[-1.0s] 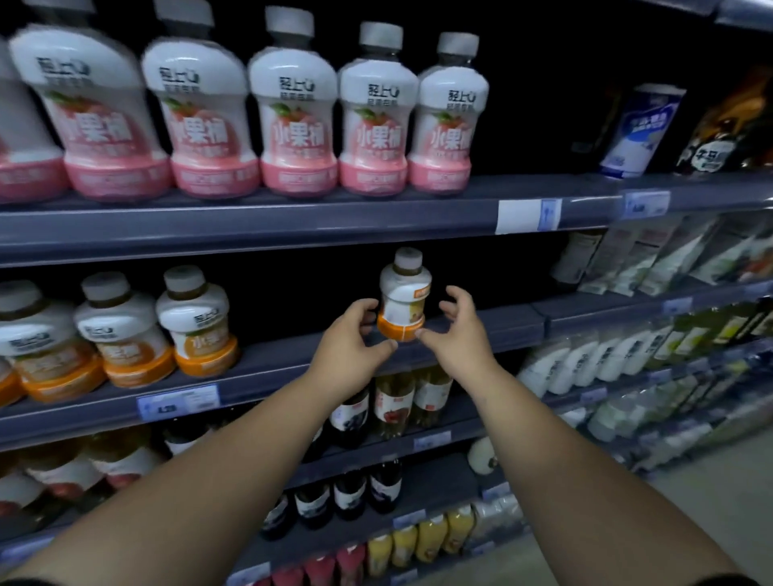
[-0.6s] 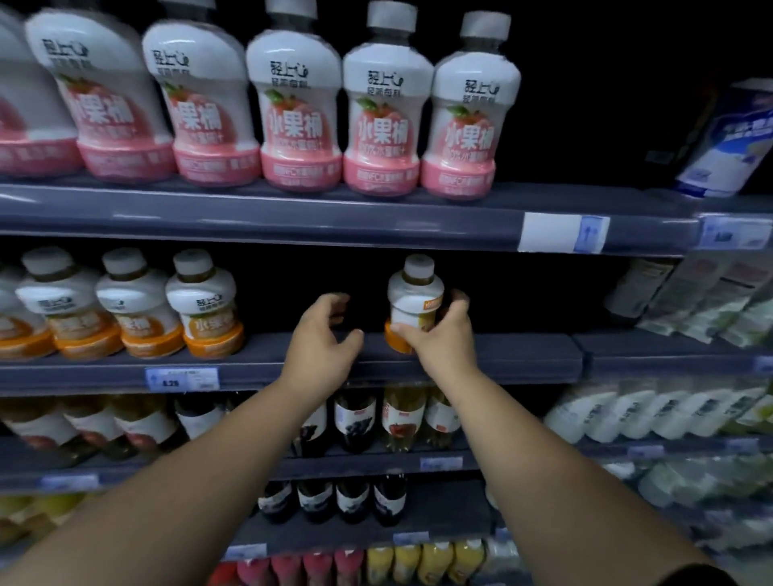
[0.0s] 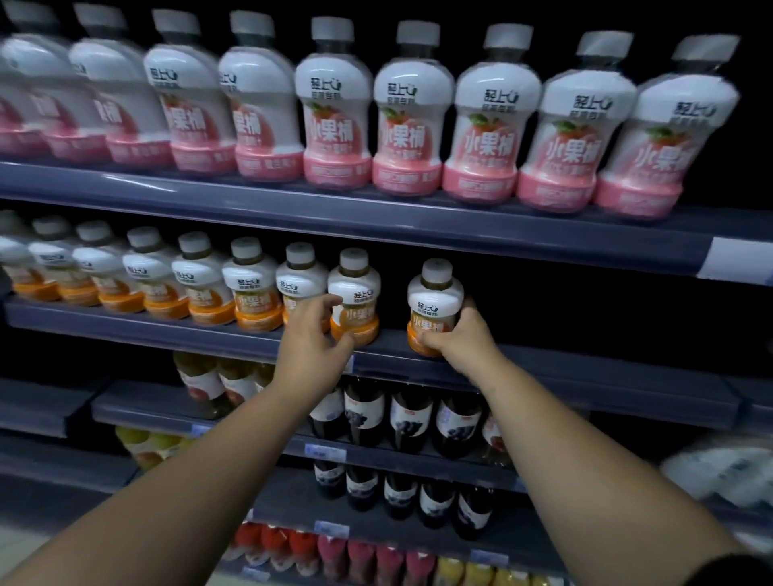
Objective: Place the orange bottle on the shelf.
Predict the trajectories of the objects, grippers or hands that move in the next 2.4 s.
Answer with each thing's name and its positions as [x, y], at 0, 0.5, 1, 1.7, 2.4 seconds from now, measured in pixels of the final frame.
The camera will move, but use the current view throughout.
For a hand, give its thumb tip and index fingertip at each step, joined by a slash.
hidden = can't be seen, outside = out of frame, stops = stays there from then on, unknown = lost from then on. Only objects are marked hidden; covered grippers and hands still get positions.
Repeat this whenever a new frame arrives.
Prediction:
white and orange juice bottle: [434, 309] [399, 303] [383, 303] [399, 302] [411, 303]
left hand: [349, 330]/[338, 297] [326, 356]/[335, 316] [324, 369]/[340, 325] [365, 326]/[344, 307] [363, 330]/[338, 307]
right hand: [412, 338]/[441, 307] [385, 337]/[415, 319] [376, 348]/[422, 316] [382, 335]/[429, 308] [397, 338]/[428, 311]

